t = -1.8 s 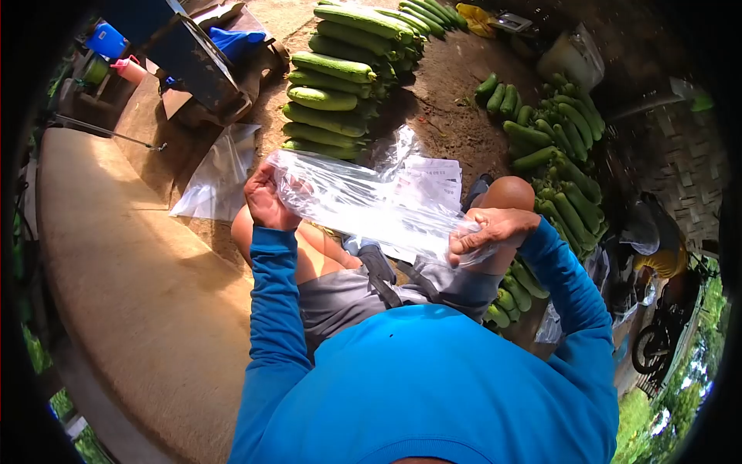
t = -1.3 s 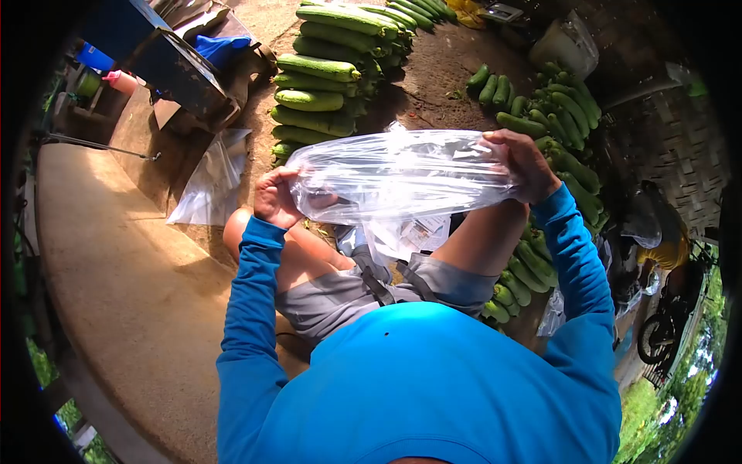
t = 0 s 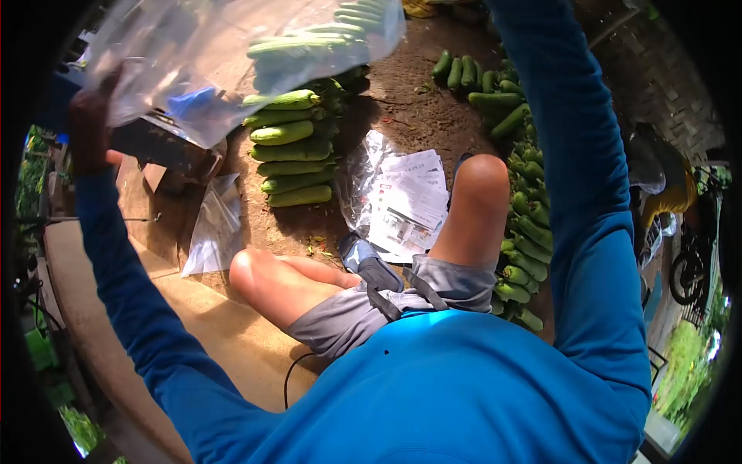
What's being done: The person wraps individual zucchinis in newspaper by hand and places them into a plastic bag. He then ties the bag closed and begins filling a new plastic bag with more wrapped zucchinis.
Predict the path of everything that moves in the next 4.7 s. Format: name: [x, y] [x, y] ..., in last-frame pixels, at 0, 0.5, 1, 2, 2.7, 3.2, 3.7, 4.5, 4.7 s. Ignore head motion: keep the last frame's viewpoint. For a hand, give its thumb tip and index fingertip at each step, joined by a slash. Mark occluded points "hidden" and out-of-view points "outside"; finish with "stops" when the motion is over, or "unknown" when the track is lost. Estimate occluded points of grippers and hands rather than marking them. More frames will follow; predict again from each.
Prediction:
clear plastic bag: [238, 58] [269, 47] [297, 68] [349, 110] [401, 104] [432, 81] outside [422, 89] [417, 111]
left hand: [142, 94]/[152, 72] [122, 128]/[105, 137] unknown
right hand: outside [383, 28]/[401, 24] unknown

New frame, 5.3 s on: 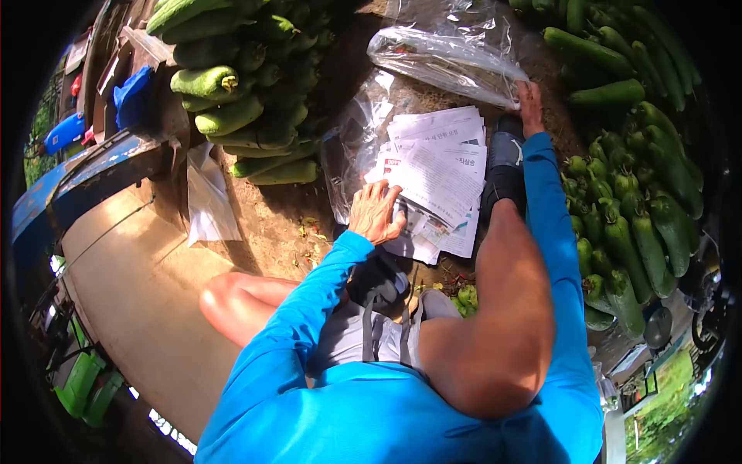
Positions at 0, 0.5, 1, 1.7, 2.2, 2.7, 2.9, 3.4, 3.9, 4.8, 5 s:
stack of newspaper sheets: [431, 180] [435, 182] [432, 183] [438, 183] [391, 161] [388, 149] [374, 148] [380, 146] stops
single newspaper sheet: hidden hidden hidden [445, 167] [397, 169] [395, 152] [381, 147] [377, 159] stops
light green zucchini: [183, 10] [183, 10] [183, 10] [183, 10] [183, 10] [183, 10] [183, 10] [183, 10] [200, 1] [388, 150] [391, 148]
left hand: [397, 209]/[396, 184] [397, 174]/[381, 161] [391, 158]/[373, 150] [414, 152]/[403, 147] [353, 132]/[350, 130] [380, 189]/[366, 166] [353, 177]/[345, 160] [171, 105]/[165, 95] [169, 35]/[160, 1] [373, 141]/[384, 144] [382, 141]/[381, 139]
right hand: [515, 81]/[518, 80] [450, 157]/[458, 140] [450, 158]/[459, 142] [450, 159]/[456, 134] [444, 134]/[454, 130] [427, 143]/[433, 113] [426, 141]/[434, 116] [408, 140]/[409, 122] [412, 178]/[386, 144] [427, 192]/[412, 177] [413, 174]/[408, 159]

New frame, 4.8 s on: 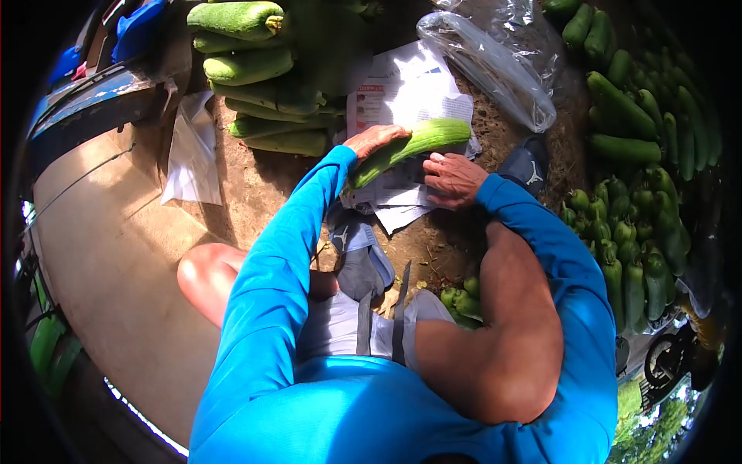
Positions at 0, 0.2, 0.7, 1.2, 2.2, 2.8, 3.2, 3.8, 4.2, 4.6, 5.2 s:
single newspaper sheet: [406, 116] [406, 116] [413, 111] [419, 119] [418, 132] [427, 128] [429, 127] [432, 125] [433, 123] [437, 113] [441, 109]
light green zucchini: [412, 142] [413, 140] [401, 119] [408, 129] [418, 90] [417, 148] [412, 151] [427, 146] [416, 145] [418, 130] [426, 117]
left hand: [402, 130]/[407, 135] [408, 131]/[404, 128] [389, 193]/[403, 157] [381, 194]/[400, 169] [402, 186]/[410, 164] [405, 196]/[418, 176] [414, 189]/[421, 171] [433, 138]/[423, 135] [437, 179]/[453, 139] [441, 151]/[446, 120] [434, 149]/[453, 108]
right hand: [440, 193]/[428, 175] [433, 173]/[432, 156] [427, 140]/[442, 117] [439, 151]/[451, 133] [450, 127]/[459, 98] [453, 173]/[457, 147] [448, 173]/[450, 150] [464, 155]/[471, 137] [464, 143]/[469, 134] [474, 131]/[483, 115] [454, 147]/[467, 105]

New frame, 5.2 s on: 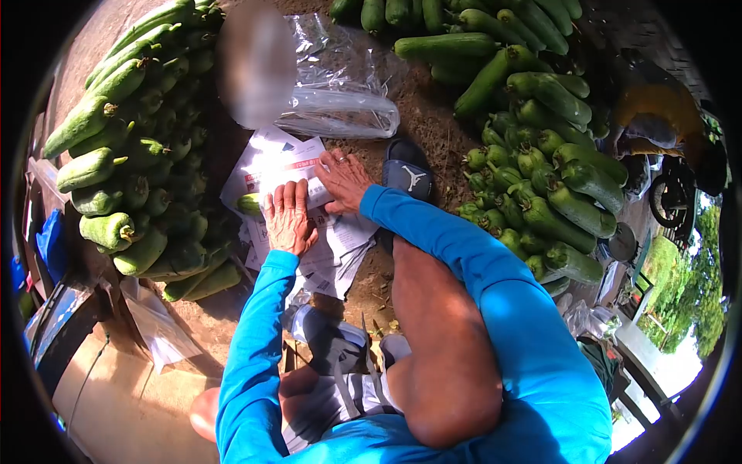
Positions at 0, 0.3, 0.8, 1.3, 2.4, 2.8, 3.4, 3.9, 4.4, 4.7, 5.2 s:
clear plastic bag: [336, 87] [336, 87] [336, 87] [336, 87] [304, 77] [322, 73] [322, 73] [322, 73] [313, 72] [315, 79] [331, 74]
single newspaper sheet: [296, 186] [296, 177] [301, 202] [302, 221] [339, 139] [355, 103] [346, 110] [346, 112] [345, 109] [345, 93] [365, 100]
light green zucchini: [296, 195] [295, 182] [285, 211] [308, 217] [336, 149] [352, 112] [343, 118] [343, 120] [344, 117] [341, 129] [361, 114]
dark green zucchini: [446, 46] [446, 46] [446, 46] [446, 46] [446, 46] [401, 62] [411, 53] outside [418, 5] stops
left hand: [313, 221]/[302, 179] [304, 199]/[296, 164] [286, 226]/[282, 172] [289, 249]/[281, 201] [332, 140]/[337, 129] [355, 108]/[347, 97] [347, 116]/[341, 104] [347, 116]/[339, 105] [347, 117]/[335, 102] [351, 135]/[342, 123] [371, 111]/[355, 111]
right hand: [330, 206]/[316, 162] [330, 191]/[312, 154] [307, 196]/[301, 219] [317, 197]/[307, 174] [370, 110]/[361, 87] [386, 82]/[397, 62] [414, 64]/[404, 65] [404, 13]/[428, 6] [367, 97]/[365, 80] [340, 135]/[330, 115] [402, 125]/[408, 110]

